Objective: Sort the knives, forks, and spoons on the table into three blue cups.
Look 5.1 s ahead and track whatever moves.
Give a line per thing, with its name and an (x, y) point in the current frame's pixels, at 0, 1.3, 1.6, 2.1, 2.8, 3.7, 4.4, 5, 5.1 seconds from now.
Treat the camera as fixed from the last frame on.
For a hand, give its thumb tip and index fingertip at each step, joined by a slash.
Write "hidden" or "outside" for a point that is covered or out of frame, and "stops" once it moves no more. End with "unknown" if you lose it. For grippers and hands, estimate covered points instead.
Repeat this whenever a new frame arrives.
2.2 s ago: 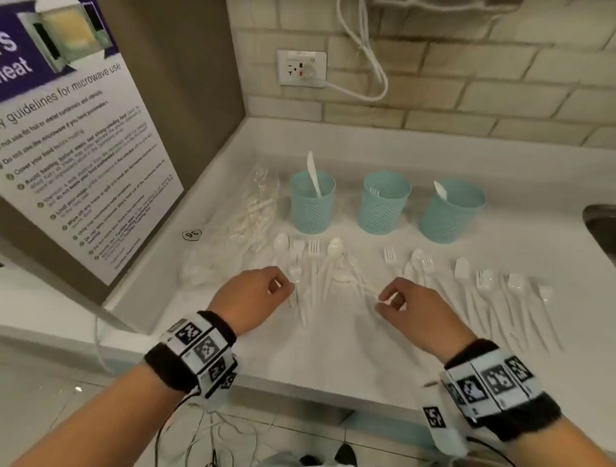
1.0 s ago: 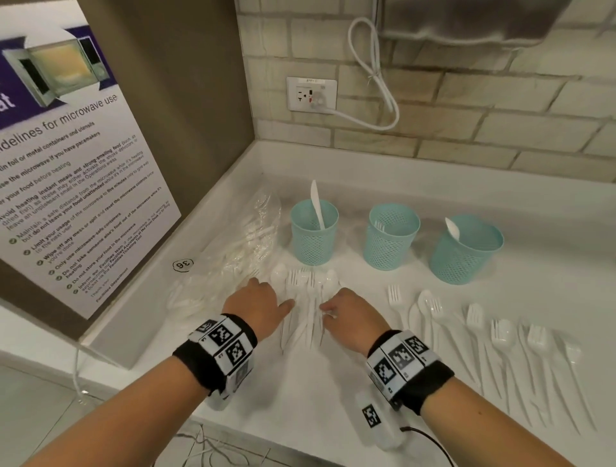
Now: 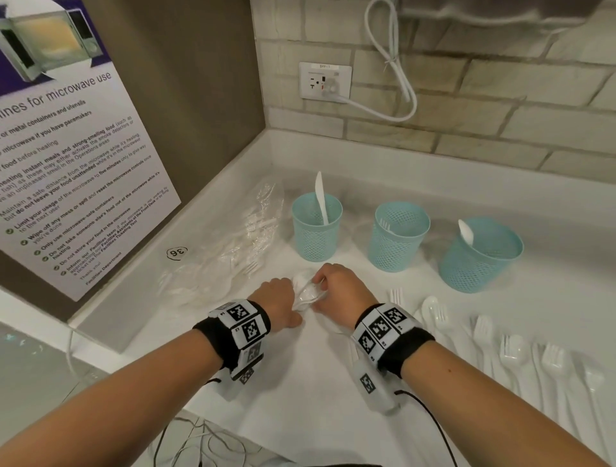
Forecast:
bunch of white plastic cutlery: (305, 292) (314, 253) (288, 230) (282, 208) (296, 208) (339, 193) (364, 192) (359, 185) (357, 181)
pair of white plastic knives: hidden (349, 238) (359, 220) (328, 203) hidden hidden (335, 205) stops
pair of white plastic forks: hidden hidden hidden hidden (322, 199) (438, 156) (413, 195) (394, 224) (394, 224)
white plastic fork: hidden hidden hidden hidden hidden hidden hidden (408, 177) (447, 147)
left hand: (299, 319)/(285, 292) (336, 248)/(348, 257) (306, 230)/(317, 232) (299, 206)/(307, 205) (307, 186)/(320, 207) (345, 215)/(346, 200) (364, 219)/(370, 204) (367, 192)/(371, 207) (364, 190)/(370, 203)
right hand: (315, 302)/(315, 282) (344, 229)/(339, 235) (365, 190)/(363, 196) (334, 175)/(335, 172) (337, 178)/(337, 187) (450, 117)/(446, 119) (373, 196)/(378, 182) (422, 159)/(418, 161) (457, 135)/(455, 130)

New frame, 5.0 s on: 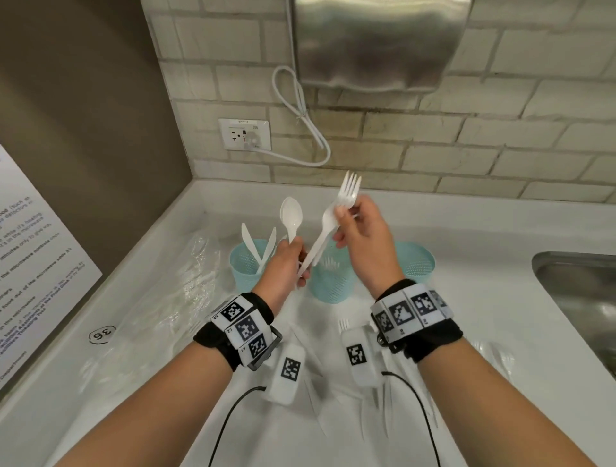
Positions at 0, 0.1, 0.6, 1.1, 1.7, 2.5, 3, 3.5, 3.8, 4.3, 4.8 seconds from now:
bunch of white plastic cutlery: (291, 229) (288, 226) (320, 235) (399, 233) (410, 260) (394, 254) stops
bunch of white plastic cutlery: (364, 395) (364, 395) (364, 395) (364, 395) (361, 382) (348, 374) (336, 352) (327, 351) (330, 348) (322, 301) (308, 287)
white plastic fork: (330, 221) (356, 195) (333, 249) (333, 249) (333, 249) (333, 249) (333, 249) (333, 249) (333, 249) (333, 249) hidden
left hand: (298, 236)/(305, 250) (296, 235)/(303, 247) (321, 253)/(330, 250) (352, 291)/(351, 292) (307, 376)/(313, 363) (324, 374)/(296, 353) (349, 393)/(303, 336) (312, 371)/(306, 333) (309, 359)/(305, 333) (314, 323)/(308, 317) (325, 295)/(333, 288)
right hand: (338, 206)/(336, 209) (362, 184)/(358, 181) (344, 233)/(345, 221) (396, 223)/(407, 216) (411, 266)/(423, 240) (372, 365)/(360, 345) (360, 349)/(356, 305) (338, 359)/(335, 323) (337, 354)/(340, 323) (333, 304)/(359, 267) (333, 252)/(341, 239)

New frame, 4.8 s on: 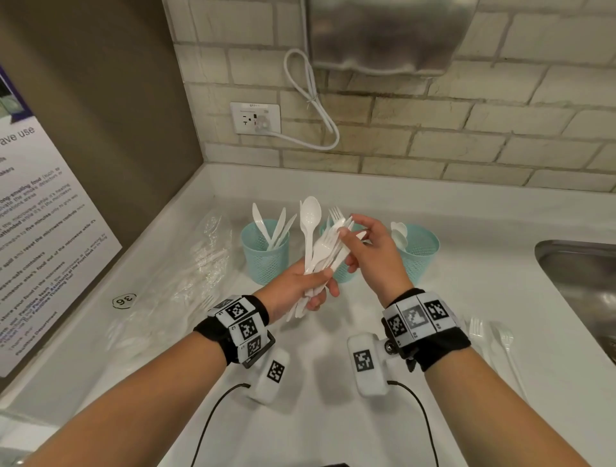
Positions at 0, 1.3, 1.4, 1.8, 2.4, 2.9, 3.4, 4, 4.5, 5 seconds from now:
bunch of white plastic cutlery: (319, 255) (250, 220) (255, 221) (236, 220) (248, 220) (271, 206) (311, 225) (305, 209) (315, 210) (389, 206)
white plastic knife: hidden (268, 209) (274, 211) (279, 217) (280, 227) hidden hidden hidden hidden hidden
white plastic forks: hidden (260, 220) (267, 218) (247, 215) (260, 216) (327, 199) (345, 198) (357, 214) (353, 221) (332, 227)
left hand: (333, 268)/(341, 263) (261, 227)/(268, 244) (265, 225)/(274, 243) (253, 219)/(265, 233) (267, 225)/(264, 235) (272, 220)/(275, 237) (316, 234)/(309, 239) (311, 224)/(313, 218) (316, 230)/(331, 224) (386, 225)/(391, 241)
right hand: (341, 229)/(349, 218) (279, 190)/(270, 189) (276, 193)/(265, 202) (302, 178)/(291, 180) (277, 204)/(273, 202) (324, 167)/(322, 165) (324, 179)/(337, 199) (340, 207)/(354, 200) (364, 203)/(359, 196) (381, 202)/(386, 202)

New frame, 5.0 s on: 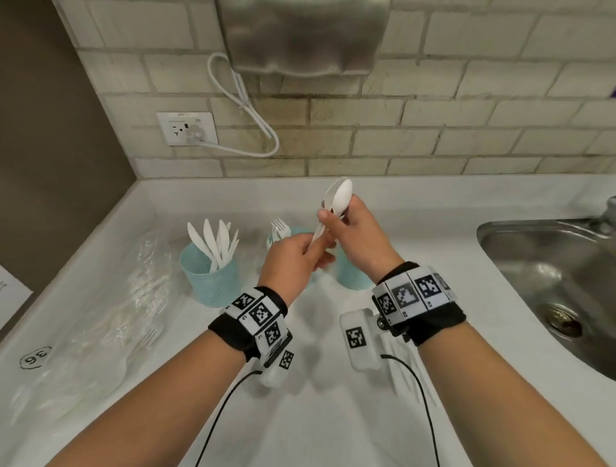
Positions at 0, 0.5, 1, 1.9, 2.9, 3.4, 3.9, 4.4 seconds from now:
bunch of white plastic cutlery: (330, 212) (385, 226) (363, 243) (363, 243) (363, 243) hidden hidden hidden
bunch of white plastic cutlery: (404, 376) (404, 376) (436, 357) (418, 331) (376, 310) (312, 272) (281, 270) (252, 259)
left hand: (328, 233)/(335, 248) (385, 327)/(363, 327) (424, 353)/(371, 321) (402, 363)/(388, 316) (356, 328)/(357, 317) (323, 275)/(327, 285) (305, 284)/(307, 288) (277, 260)/(294, 266)
right hand: (320, 209)/(326, 208) (374, 223)/(383, 218) (462, 327)/(459, 320) (432, 335)/(423, 292) (375, 321)/(383, 279) (332, 253)/(333, 243) (307, 225)/(299, 246) (315, 209)/(300, 228)

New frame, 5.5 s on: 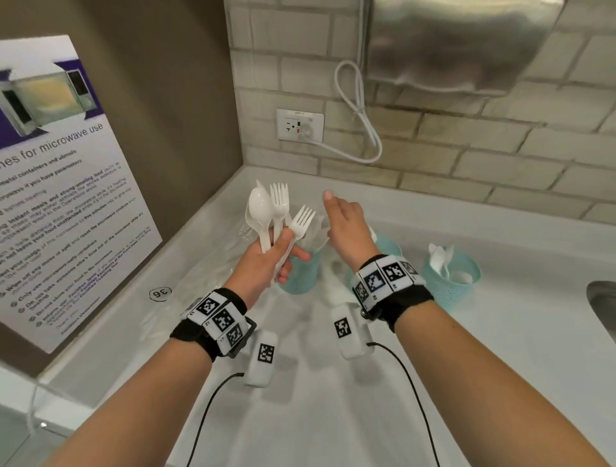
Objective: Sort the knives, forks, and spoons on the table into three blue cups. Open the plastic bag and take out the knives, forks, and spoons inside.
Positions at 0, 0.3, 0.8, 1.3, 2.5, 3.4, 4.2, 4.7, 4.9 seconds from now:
bunch of white plastic cutlery: (271, 229) (295, 226) (328, 223) (345, 221) (368, 212) (527, 214) (454, 258) stops
small bunch of white plastic forks: (294, 236) (318, 236) (380, 219) (390, 239) hidden (367, 244) stops
white plastic fork: hidden hidden hidden (355, 215) (436, 217) hidden hidden hidden hidden
clear zip bag of cutlery: (202, 274) (202, 274) (202, 274) (202, 274) (202, 274) (202, 274) (202, 274) (202, 274) (180, 329)
left hand: (289, 226)/(302, 232) (312, 227)/(326, 239) (345, 232)/(362, 249) (358, 242)/(354, 238) (388, 242)/(377, 240) (453, 285)/(446, 275) (341, 272)/(345, 270) (148, 316)/(169, 292) (100, 340)/(131, 319)
right hand: (321, 188)/(317, 203) (322, 219)/(314, 227) (385, 190)/(373, 199) (385, 222)/(381, 230) (441, 204)/(454, 186) (508, 210)/(503, 218) (386, 258)/(382, 260) (209, 283)/(184, 270) (195, 303)/(173, 296)

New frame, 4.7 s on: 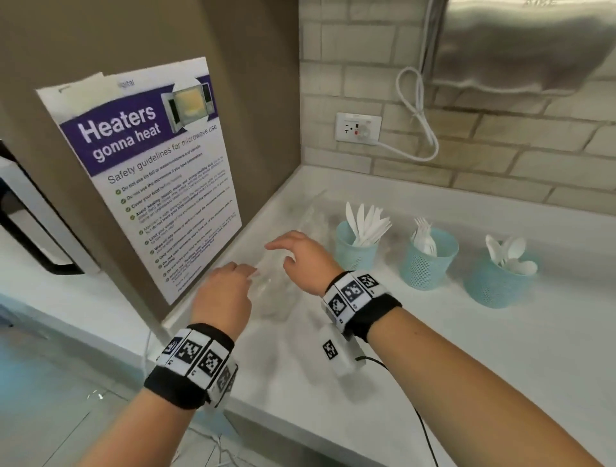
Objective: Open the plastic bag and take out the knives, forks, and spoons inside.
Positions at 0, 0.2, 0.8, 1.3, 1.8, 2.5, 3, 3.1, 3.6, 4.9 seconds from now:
clear zip bag of cutlery: (277, 270) (256, 300) (351, 300) (366, 302) (373, 298) (397, 302) (392, 329) (392, 330) (400, 322) (398, 316)
left hand: (240, 283)/(254, 266) (209, 297)/(232, 283) (290, 251)/(286, 249) (314, 254)/(313, 254) (313, 240)/(319, 243) (342, 251)/(333, 252) (354, 313)/(360, 269) (361, 301)/(363, 277) (337, 283)/(346, 278) (324, 300)/(345, 271)
right hand: (290, 259)/(269, 247) (278, 275)/(259, 268) (412, 262)/(411, 255) (358, 262)/(356, 253) (418, 259)/(414, 259) (488, 288)/(478, 290) (447, 328)/(456, 300) (443, 314)/(447, 301) (470, 317)/(482, 318) (493, 345)/(481, 310)

